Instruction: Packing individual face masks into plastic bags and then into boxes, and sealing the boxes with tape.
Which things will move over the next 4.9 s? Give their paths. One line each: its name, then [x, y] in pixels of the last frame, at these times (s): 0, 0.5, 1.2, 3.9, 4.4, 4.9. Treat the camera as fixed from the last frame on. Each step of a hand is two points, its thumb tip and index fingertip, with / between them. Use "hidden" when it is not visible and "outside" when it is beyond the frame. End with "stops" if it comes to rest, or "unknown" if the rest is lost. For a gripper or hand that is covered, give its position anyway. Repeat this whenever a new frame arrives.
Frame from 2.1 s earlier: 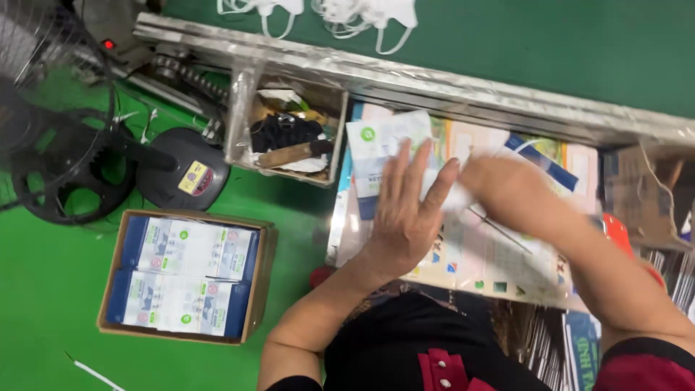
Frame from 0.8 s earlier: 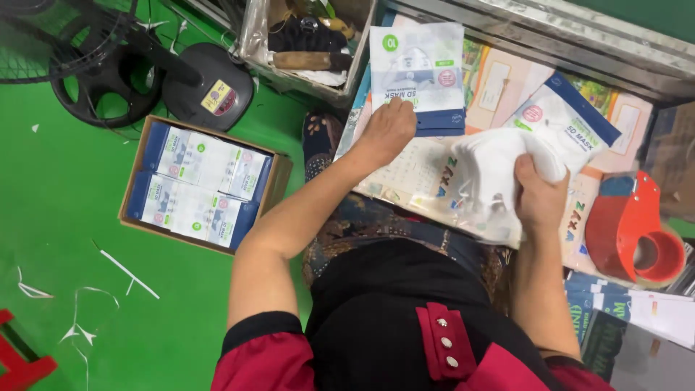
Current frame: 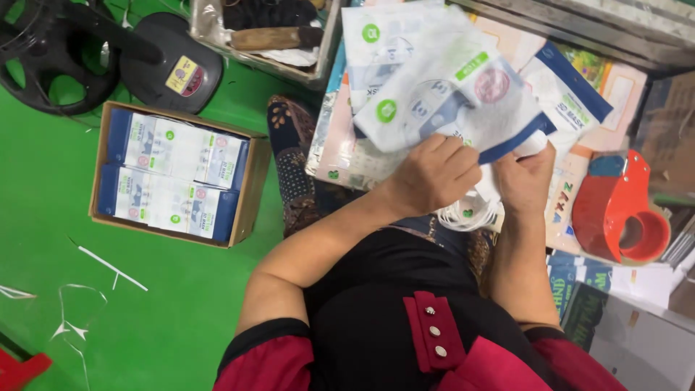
stack of white face masks: [483, 190] [497, 166] hidden hidden hidden hidden
white and blue mask bag: [456, 98] [475, 83] [571, 125] [589, 129] stops
stack of empty white and blue bags: hidden hidden hidden [377, 205] [451, 152] [450, 92]
white and blue mask bag: hidden hidden hidden hidden [454, 150] [452, 88]
left hand: [467, 169]/[461, 168] [502, 138]/[499, 115] [525, 226]/[521, 185] [340, 233]/[328, 219] [430, 144]/[427, 106] [469, 169]/[471, 125]
right hand: [493, 141]/[498, 120] [513, 159]/[518, 130] [557, 171]/[563, 139] [388, 224]/[369, 196] unknown

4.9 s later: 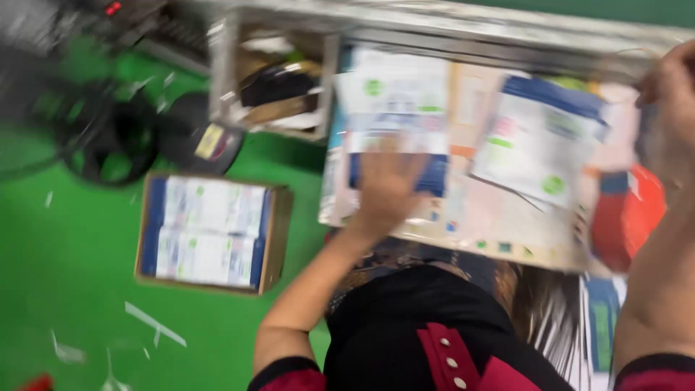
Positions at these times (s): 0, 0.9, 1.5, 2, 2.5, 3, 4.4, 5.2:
stack of empty white and blue bags: [399, 125] [386, 112] stops
stack of white face masks: hidden outside [449, 77] [442, 193] [472, 232] [485, 225] [447, 182] hidden
white and blue mask bag: [399, 122] [385, 111] [385, 111] [385, 111] [385, 111] [393, 99] [459, 145] [486, 226]
left hand: [424, 194]/[418, 154] [423, 215]/[418, 186] [405, 179]/[401, 166] [440, 207]/[430, 169] [444, 208]/[449, 194] [369, 137]/[368, 138] [462, 205]/[459, 187] [419, 242]/[420, 229]
right hand: [659, 77]/[652, 91] outside [486, 88]/[468, 64] [460, 206]/[470, 175] [466, 223]/[468, 169] [499, 207]/[501, 182] [471, 199]/[471, 189] [465, 246]/[477, 229]

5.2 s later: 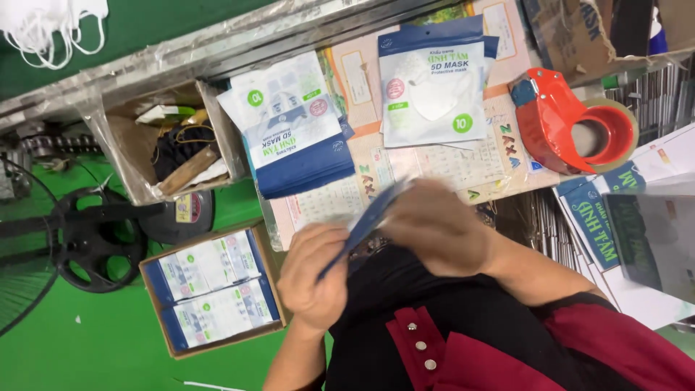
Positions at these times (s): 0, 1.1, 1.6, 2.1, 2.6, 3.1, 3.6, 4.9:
white and blue mask bag: [367, 226] [427, 94] stops
stack of white face masks: [54, 20] [54, 20] outside [245, 77] [358, 197] [343, 201] [335, 203] [360, 225]
white and blue mask bag: [289, 119] [289, 119] [289, 119] [289, 119] [289, 119] [289, 119] [289, 119] [358, 145]
left hand: [351, 247]/[340, 239] [360, 135]/[335, 108] outside [364, 95]/[354, 60] [383, 203]/[375, 176] [391, 197]/[370, 176] [393, 198]/[381, 174] [401, 203]/[396, 201]
right hand: [402, 227]/[395, 212] [522, 42]/[538, 1] [426, 187]/[414, 176] [408, 149]/[408, 82] [410, 190]/[404, 163] [404, 198]/[407, 150] [403, 193]/[395, 157] [425, 155]/[429, 137]

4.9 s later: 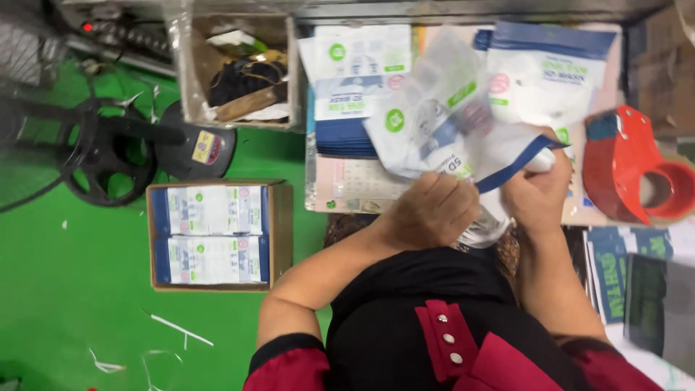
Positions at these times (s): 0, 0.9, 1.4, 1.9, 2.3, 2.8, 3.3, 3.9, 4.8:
stack of white face masks: [500, 185] [390, 197] [360, 173] hidden hidden hidden hidden hidden hidden
white and blue mask bag: [451, 119] [367, 185] [359, 159] [438, 179] [439, 185] [449, 206] [471, 203] [505, 119] [574, 63]
left hand: [463, 193]/[460, 189] [392, 187]/[384, 154] [391, 185]/[385, 173] [435, 240]/[401, 212] [404, 185]/[403, 175] [397, 194]/[401, 192] [427, 201]/[427, 202] [417, 183]/[407, 150] [462, 203]/[466, 190]
right hand: [496, 153]/[506, 137] [407, 194]/[401, 181] [406, 217]/[394, 194] [470, 198]/[462, 187] [505, 174]/[530, 142] [507, 193]/[504, 196] [530, 188]/[536, 189] [543, 139]/[584, 98] [481, 197]/[495, 169]

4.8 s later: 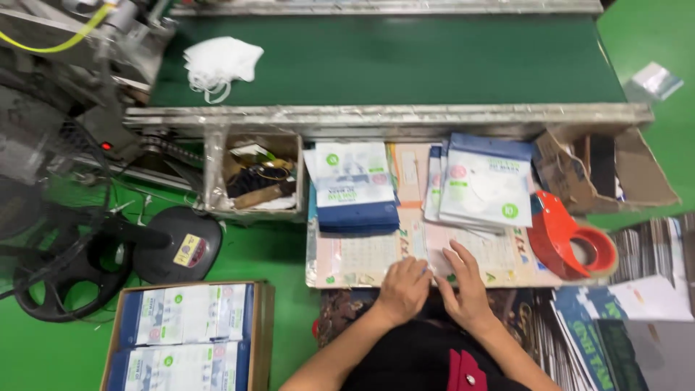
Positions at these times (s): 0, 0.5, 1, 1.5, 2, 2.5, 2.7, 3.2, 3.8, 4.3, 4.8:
stack of white face masks: [223, 62] [223, 62] [223, 62] [223, 62] [310, 42] [448, 189] [440, 223] [425, 232] [473, 269] [436, 228] [469, 232]
white and blue mask bag: [354, 182] [354, 182] [354, 182] [354, 182] [354, 182] [354, 182] [354, 182] [354, 182] [354, 182] [367, 161] [431, 199]
left hand: [426, 284]/[428, 271] [429, 298]/[427, 290] [430, 295]/[431, 285] [365, 142]/[370, 122] [301, 63]/[303, 54] [435, 244]/[438, 207] [416, 239]/[428, 206] [410, 253]/[413, 224] [366, 211]/[369, 207] [353, 193]/[355, 191] [433, 242]/[436, 233]
right hand: [441, 277]/[447, 250] [443, 279]/[454, 255] [445, 278]/[455, 252] [445, 274]/[452, 244] [450, 275]/[445, 253] [446, 224]/[446, 205] [440, 243]/[433, 223] [429, 257]/[432, 225] [480, 269]/[459, 256] [443, 229]/[443, 208] [461, 219]/[470, 211]

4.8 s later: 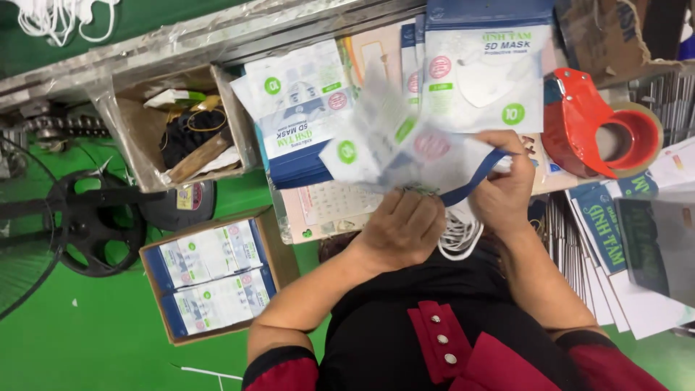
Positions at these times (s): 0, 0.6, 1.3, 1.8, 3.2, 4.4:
white and blue mask bag: [485, 65] [485, 65] [485, 65] [485, 65] [485, 65] [473, 80]
stack of white face masks: [465, 206] [343, 180] hidden hidden hidden hidden
white and blue mask bag: [413, 152] [338, 164] [358, 220] [338, 163] [480, 219] [486, 112]
left hand: [424, 208]/[425, 200] [350, 206]/[333, 165] [369, 196]/[361, 166] [381, 194]/[370, 157] [436, 220]/[431, 213] [434, 138]/[390, 67]
right hand: [462, 158]/[474, 146] [404, 196]/[413, 178] [402, 203]/[396, 186] [408, 216]/[395, 192] [545, 211]/[533, 208] [477, 142]/[501, 86]

